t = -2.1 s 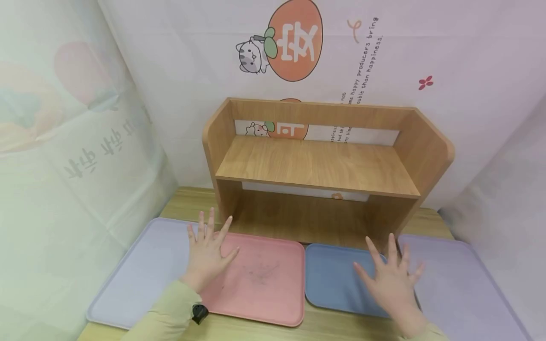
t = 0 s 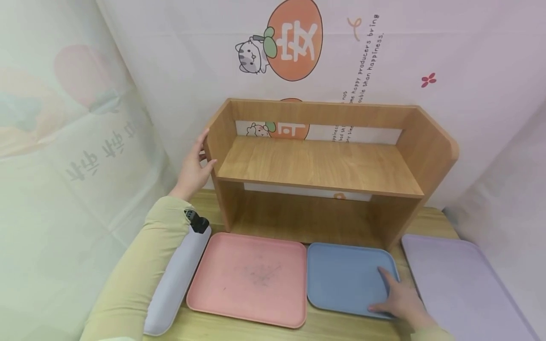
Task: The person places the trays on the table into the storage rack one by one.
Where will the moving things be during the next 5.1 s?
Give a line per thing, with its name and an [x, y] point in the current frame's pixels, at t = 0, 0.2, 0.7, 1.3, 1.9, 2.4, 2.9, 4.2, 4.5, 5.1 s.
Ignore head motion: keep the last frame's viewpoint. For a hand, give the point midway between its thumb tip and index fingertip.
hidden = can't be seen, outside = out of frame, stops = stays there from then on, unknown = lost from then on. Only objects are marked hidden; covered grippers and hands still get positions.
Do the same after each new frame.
small blue tray: [352, 279] [353, 279] [358, 283] [363, 267] [348, 232] [342, 198] [337, 193] [319, 180] [310, 177] [293, 176]
right hand: [381, 288] [384, 286] [394, 283] [401, 267] [392, 226] [385, 200] [381, 188] [372, 193] [355, 194] [348, 191]

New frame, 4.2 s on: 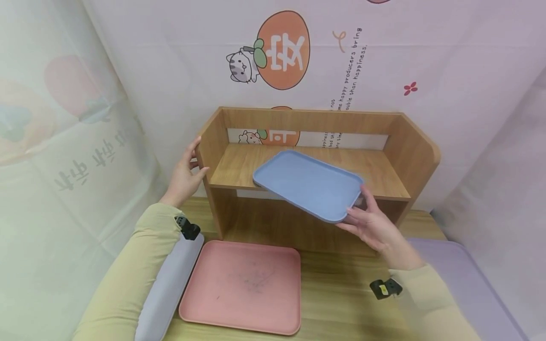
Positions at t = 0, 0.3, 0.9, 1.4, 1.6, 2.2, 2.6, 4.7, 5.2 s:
small blue tray: [309, 185] [300, 181] [284, 181] [280, 181] [273, 180] [250, 173] [246, 169] stops
right hand: [360, 196] [344, 198] [337, 194] [332, 189] [324, 194] [301, 190] [300, 185] unknown

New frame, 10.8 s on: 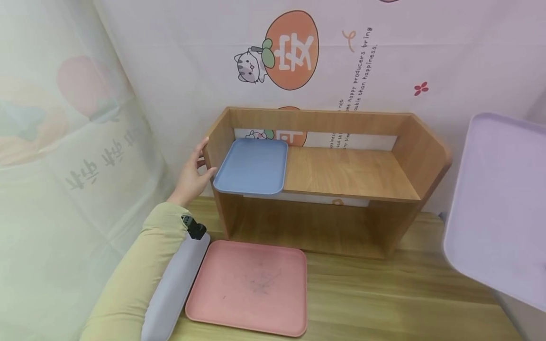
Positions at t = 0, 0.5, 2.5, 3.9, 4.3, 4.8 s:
large purple tray: hidden hidden [358, 197] [351, 184] stops

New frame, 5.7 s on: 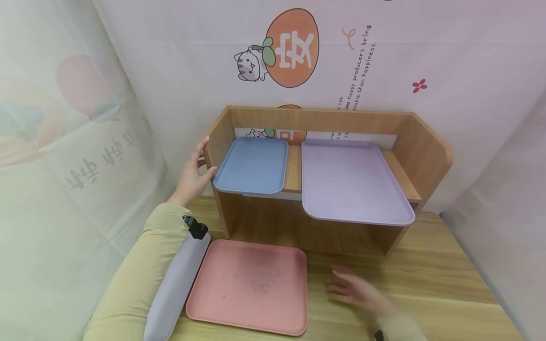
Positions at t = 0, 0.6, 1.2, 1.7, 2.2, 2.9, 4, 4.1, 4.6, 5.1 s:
pink tray: [251, 285] [251, 285] [250, 286] [256, 288] [263, 291] [276, 290] [280, 291] [280, 291] [281, 290] [283, 288]
right hand: [338, 270] [306, 283] [298, 298] [305, 299] [314, 301] [328, 304] [337, 289] [338, 288] [338, 286] [342, 281]

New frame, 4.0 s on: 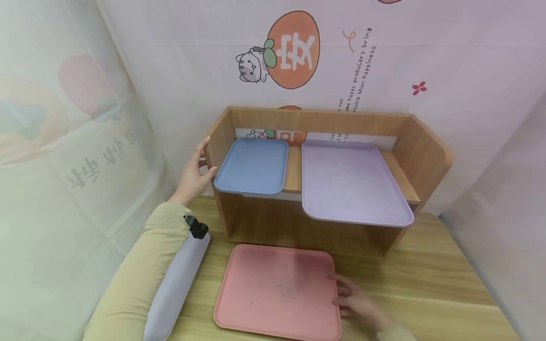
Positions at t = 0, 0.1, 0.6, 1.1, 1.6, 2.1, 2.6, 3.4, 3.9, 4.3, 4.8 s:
pink tray: [280, 291] [280, 291] [280, 290] [283, 287] [288, 271] [289, 257] [287, 249] [285, 245] [285, 245] [284, 248] [278, 253]
right hand: [336, 289] [337, 289] [337, 287] [341, 282] [346, 274] [341, 271] [332, 269] [320, 273] [343, 257] [335, 261] [328, 280]

